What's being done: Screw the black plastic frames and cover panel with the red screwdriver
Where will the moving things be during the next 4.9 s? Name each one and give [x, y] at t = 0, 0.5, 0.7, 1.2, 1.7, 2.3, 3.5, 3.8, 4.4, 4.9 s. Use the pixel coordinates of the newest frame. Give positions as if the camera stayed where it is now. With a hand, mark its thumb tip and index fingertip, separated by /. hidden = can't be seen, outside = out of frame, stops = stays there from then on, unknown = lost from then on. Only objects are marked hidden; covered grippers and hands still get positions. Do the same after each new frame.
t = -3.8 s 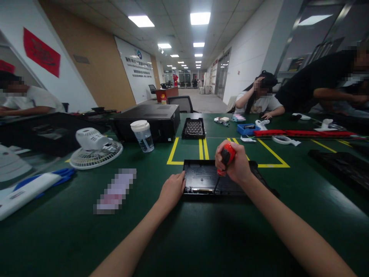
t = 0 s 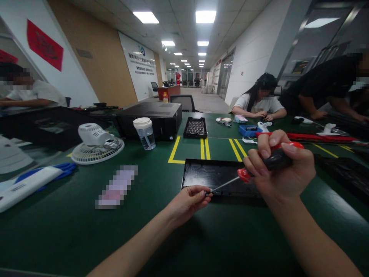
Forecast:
red and black screwdriver: [255, 171] [254, 170] [254, 170] [259, 174] [260, 174] [250, 169] [202, 166] [201, 165] [198, 167] [199, 167]
small dark screw: [208, 193] [209, 193] [208, 193] [209, 195] [210, 196] [210, 190] [190, 194] stops
left hand: [206, 193]/[208, 190] [207, 194]/[208, 190] [207, 195]/[207, 190] [208, 196]/[208, 191] [208, 196]/[210, 190] [183, 178]/[182, 172] [185, 184]/[181, 186] stops
right hand: [281, 143]/[280, 148] [284, 145]/[284, 148] [285, 144]/[284, 149] [297, 155]/[287, 156] [302, 154]/[289, 155] [280, 145]/[276, 150] [203, 144]/[206, 147] [197, 145]/[202, 147] [194, 147]/[199, 149] [194, 146]/[199, 149]

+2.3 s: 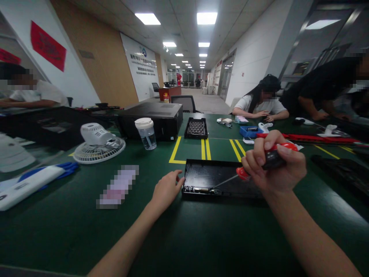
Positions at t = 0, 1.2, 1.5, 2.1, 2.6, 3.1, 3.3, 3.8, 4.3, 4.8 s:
red and black screwdriver: [251, 168] [203, 166] [202, 165] [199, 167] [200, 167] [200, 167] [200, 167] [199, 168] stops
small dark screw: [211, 189] [192, 193] stops
left hand: [184, 178]/[183, 172] [185, 184]/[182, 186] stops
right hand: [280, 145]/[276, 151] [204, 144]/[207, 148] [199, 145]/[203, 147] [195, 147]/[200, 150] [195, 146]/[200, 149] [195, 147]/[200, 149] [195, 147]/[200, 150] [193, 149]/[198, 151] [192, 150]/[195, 153] [203, 146]/[193, 153]

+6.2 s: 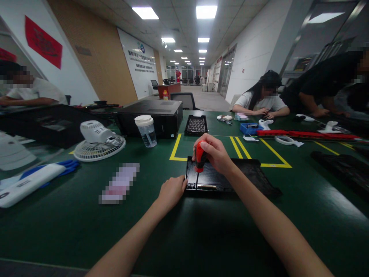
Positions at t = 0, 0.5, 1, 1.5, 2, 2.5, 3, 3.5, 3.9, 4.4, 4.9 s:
right hand: [201, 144]/[200, 148] [200, 145]/[203, 148] [198, 146]/[205, 148] [196, 148]/[204, 148] [194, 148]/[205, 147] [194, 148]/[206, 146] [192, 150]/[205, 146] [199, 144]/[197, 150] [211, 138]/[196, 147] [206, 137]/[195, 147] [205, 139]/[197, 147]

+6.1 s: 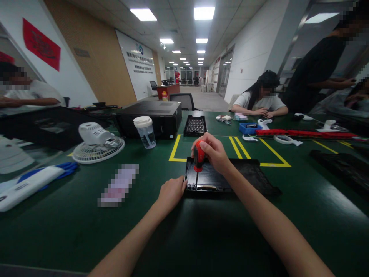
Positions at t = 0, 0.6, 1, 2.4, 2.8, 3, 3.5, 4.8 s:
right hand: [200, 143]/[203, 148] [198, 146]/[206, 147] [197, 146]/[206, 148] [192, 144]/[207, 150] [192, 142]/[207, 148] [191, 142]/[206, 147] [190, 143]/[205, 147] [195, 143]/[207, 143]

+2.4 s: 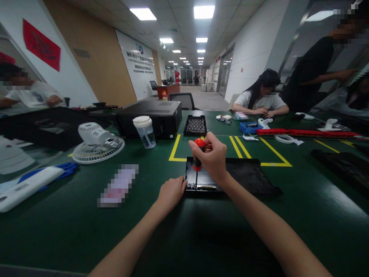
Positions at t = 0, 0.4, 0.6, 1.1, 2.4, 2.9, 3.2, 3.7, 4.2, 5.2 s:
right hand: [191, 144]/[207, 150] [192, 142]/[207, 148] [191, 142]/[206, 147] [189, 143]/[205, 146] [194, 143]/[207, 143] [204, 137]/[196, 146] [200, 139]/[196, 143] [207, 139]/[196, 145] [202, 141]/[193, 147] [196, 142]/[191, 149]

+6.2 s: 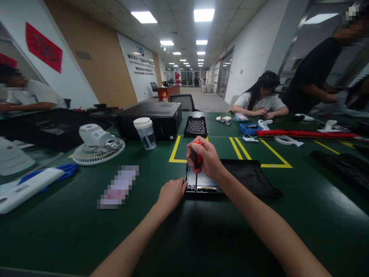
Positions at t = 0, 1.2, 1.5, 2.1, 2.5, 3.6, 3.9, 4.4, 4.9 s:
right hand: [192, 144]/[192, 148] [192, 144]/[199, 148] [192, 144]/[200, 148] [194, 144]/[204, 150] [195, 144]/[206, 152] [194, 144]/[193, 149] [192, 147]/[188, 148] [197, 145]/[199, 149] [206, 139]/[199, 149]

